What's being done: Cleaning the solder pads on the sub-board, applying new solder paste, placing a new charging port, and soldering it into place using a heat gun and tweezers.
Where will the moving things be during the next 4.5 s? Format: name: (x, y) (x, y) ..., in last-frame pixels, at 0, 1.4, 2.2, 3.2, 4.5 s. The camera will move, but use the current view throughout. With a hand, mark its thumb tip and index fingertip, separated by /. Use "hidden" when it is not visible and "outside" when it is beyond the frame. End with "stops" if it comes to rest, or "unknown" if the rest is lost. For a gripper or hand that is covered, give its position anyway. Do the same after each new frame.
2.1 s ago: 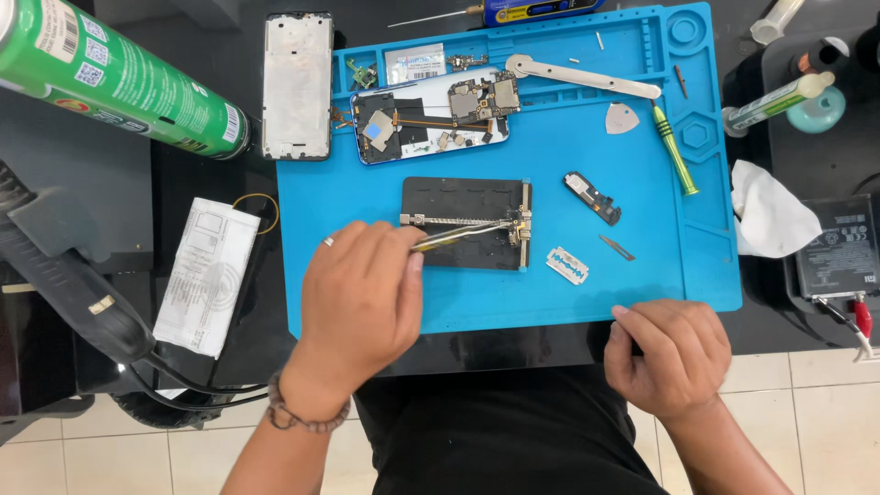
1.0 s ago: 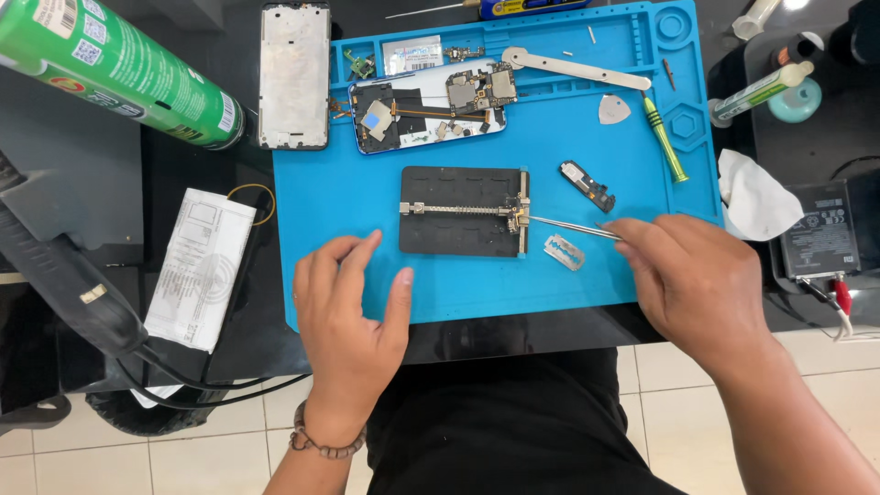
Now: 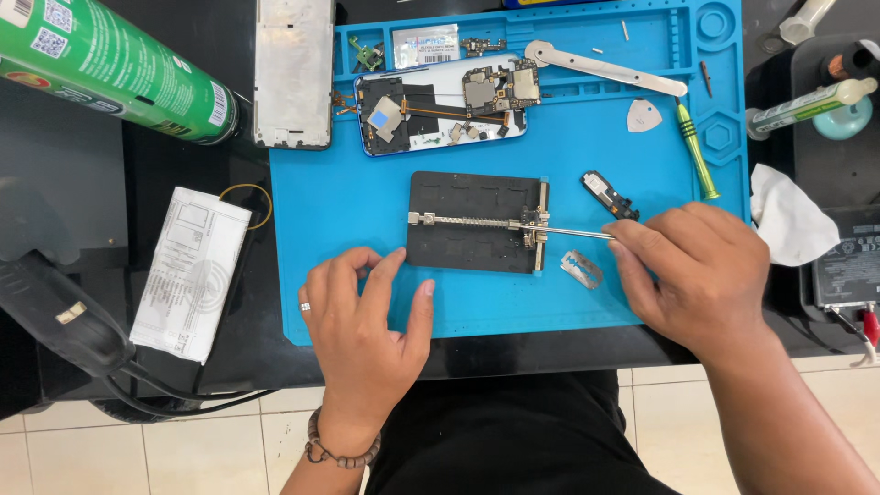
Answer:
metal tweezers: (600, 235) (622, 205) (628, 171) (724, 231) (720, 244)
small charging sub-board: (532, 228) (532, 224) (535, 177) (601, 114) (601, 114)
phone motherboard with metal shields: (500, 88) (500, 88) (500, 88) (500, 88) (494, 174)
left hand: (427, 289)/(405, 264) (422, 296)/(403, 270) (423, 296)/(404, 270) (453, 217)/(430, 176) (471, 195)/(474, 190)
right hand: (619, 242)/(614, 240) (642, 195)/(636, 197) (655, 159)/(648, 173) (753, 248)/(752, 239) (727, 264)/(730, 254)

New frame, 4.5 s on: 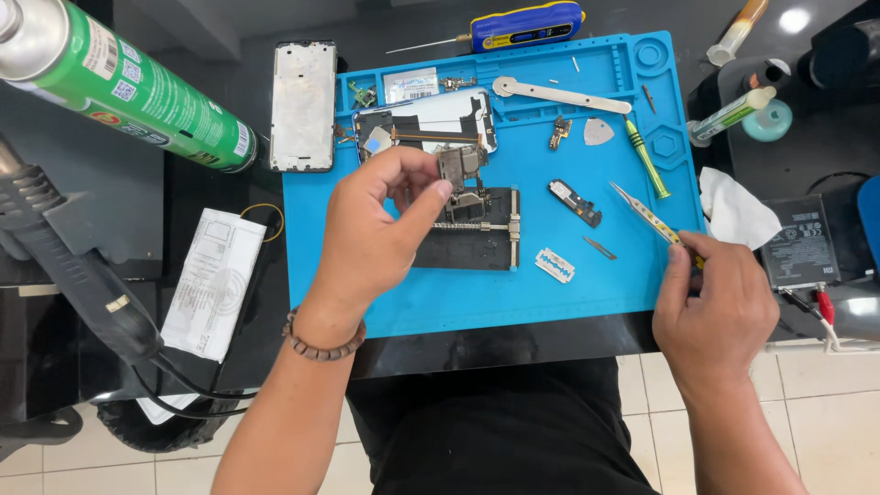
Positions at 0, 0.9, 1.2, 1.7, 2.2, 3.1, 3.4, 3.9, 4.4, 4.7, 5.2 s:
phone motherboard with metal shields: (463, 176) (487, 187) (511, 206) (522, 211) (504, 227) (491, 231) stops
left hand: (444, 193)/(448, 190) (474, 187)/(476, 166) (450, 211)/(457, 197) (489, 250)/(475, 223) (465, 245)/(458, 217) (470, 279)/(469, 200) (470, 275)/(469, 201) (475, 273)/(470, 204) (475, 271)/(474, 201) stops
right hand: (685, 253)/(688, 245) (489, 238)/(490, 165) (510, 253)/(520, 182) (514, 246)/(528, 186) (501, 271)/(510, 195) (489, 275)/(487, 193) (488, 275)/(484, 194) (491, 273)/(487, 192) (490, 272)/(491, 191) (491, 273)/(492, 191) (496, 270)/(499, 197)

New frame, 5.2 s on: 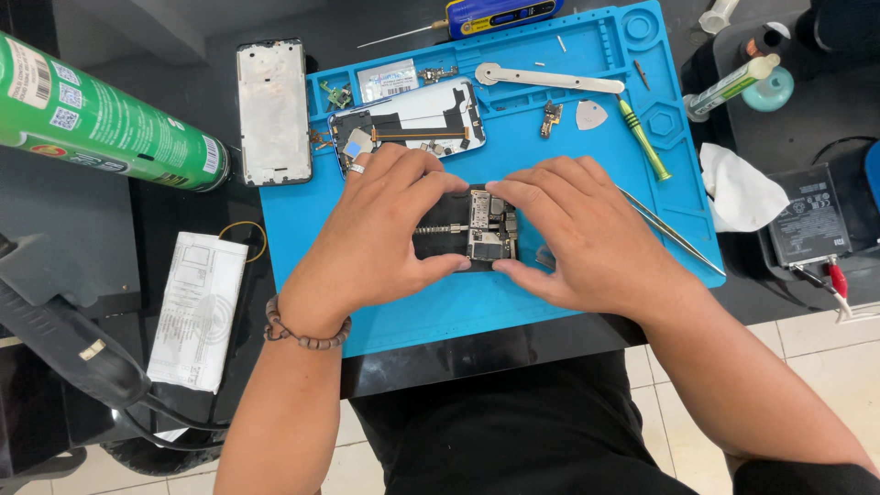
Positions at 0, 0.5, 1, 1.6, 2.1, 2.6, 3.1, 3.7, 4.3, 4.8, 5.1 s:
left hand: (470, 275)/(463, 198) (459, 246)/(445, 234) (459, 251)/(447, 231) (457, 253)/(445, 232) (469, 276)/(476, 204) (478, 283)/(470, 210) (469, 281)/(461, 214) (474, 288)/(474, 219) stops
right hand: (497, 274)/(494, 197) (497, 273)/(494, 201) (489, 277)/(487, 205) (493, 279)/(489, 210) (493, 279)/(492, 207) (497, 281)/(495, 202) (523, 248)/(529, 237) (528, 251)/(538, 240) (525, 252)/(525, 246) stops

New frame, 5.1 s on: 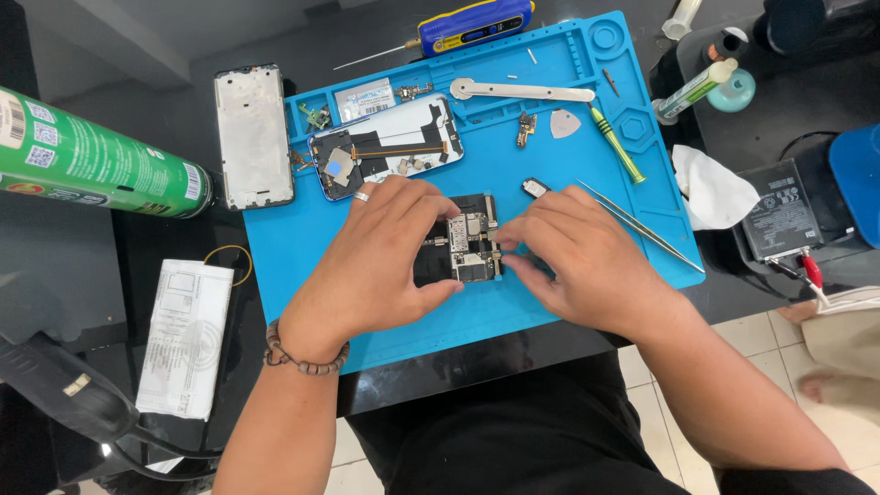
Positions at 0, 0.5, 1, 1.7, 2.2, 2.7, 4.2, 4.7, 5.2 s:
left hand: (463, 300)/(456, 230) (467, 299)/(455, 233) (467, 299)/(455, 230) (467, 302)/(455, 230) (439, 256)/(431, 249) (447, 253)/(440, 251) (397, 262)/(397, 257) (404, 258)/(404, 260) (406, 258)/(393, 265)
right hand: (505, 261)/(506, 255) (517, 247)/(517, 234) (502, 232)/(498, 222) (477, 298)/(468, 219) (475, 297)/(472, 220) (474, 296)/(471, 223) (476, 299)/(464, 227) (476, 298)/(467, 223) (406, 254)/(421, 253)

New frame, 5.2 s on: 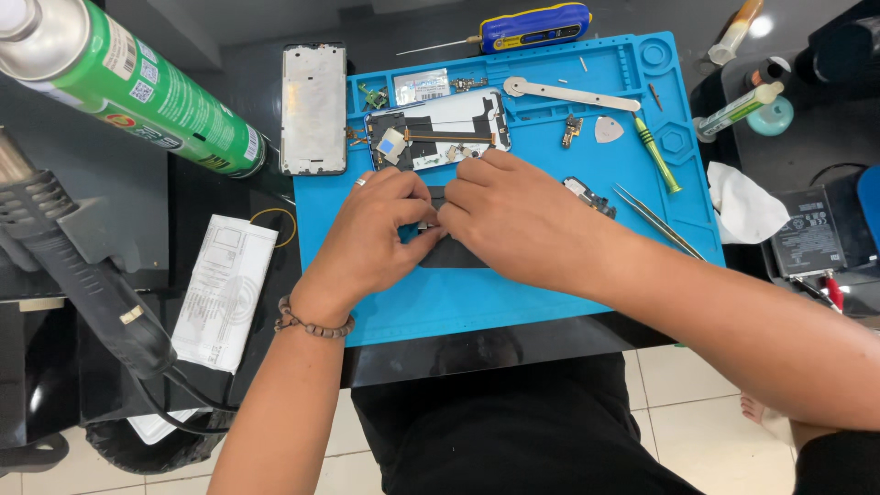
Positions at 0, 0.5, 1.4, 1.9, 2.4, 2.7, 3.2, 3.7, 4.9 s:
black heat gun: (85, 275) (85, 275) (85, 275) (85, 275) (85, 275) (85, 275) (85, 275) (84, 274) (176, 379)
left hand: (449, 238)/(436, 243) (440, 234)/(431, 237) (441, 240)/(439, 235) (452, 242)/(446, 236) (451, 250)/(444, 238) (343, 277)/(322, 237) (117, 371)/(147, 297) (92, 350)/(121, 295) outside/(82, 371)
right hand: (454, 232)/(468, 233) (457, 234)/(464, 221) (451, 242)/(482, 220) (646, 290)/(651, 291) (652, 295)/(655, 295) (652, 292)/(653, 295) (649, 291)/(651, 293) (649, 286)/(652, 293) (651, 281)/(651, 291)

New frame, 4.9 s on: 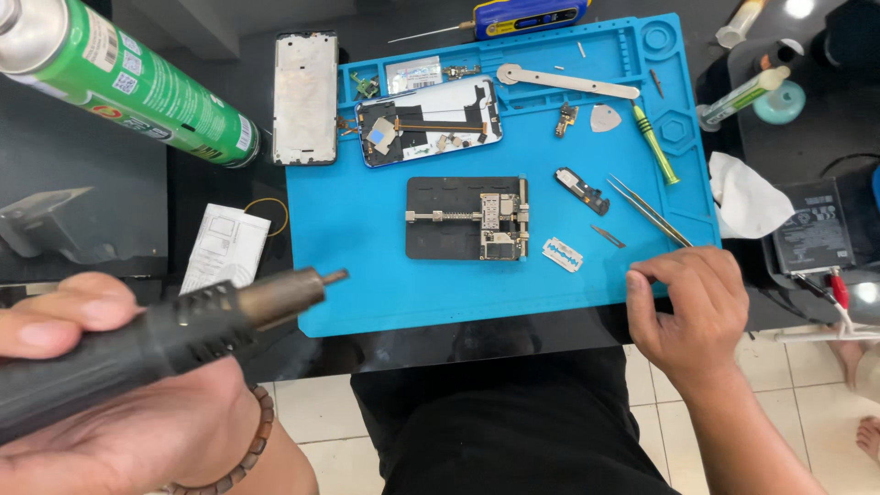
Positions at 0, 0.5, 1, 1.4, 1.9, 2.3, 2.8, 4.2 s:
metal tweezers: (655, 216) (655, 216) (660, 224) (700, 226) (670, 267) (656, 285) (625, 300) (616, 292)
black heat gun: (103, 368) (306, 130) (342, 147) (348, 163) (357, 179) (367, 175) (381, 152) (382, 156)
left hand: outside/(48, 356) (327, 160)/(322, 53) (370, 170)/(381, 131) (403, 185)/(396, 139) (429, 208)/(418, 156) (442, 204)/(430, 152) (452, 230)/(430, 138) (453, 232)/(436, 144)
right hand: (639, 276)/(640, 286) (650, 271)/(648, 279) (682, 244)/(692, 244) (723, 253)/(730, 261) (678, 280)/(688, 270) (679, 296)/(688, 291) (641, 312)/(662, 310) (637, 301)/(654, 301)

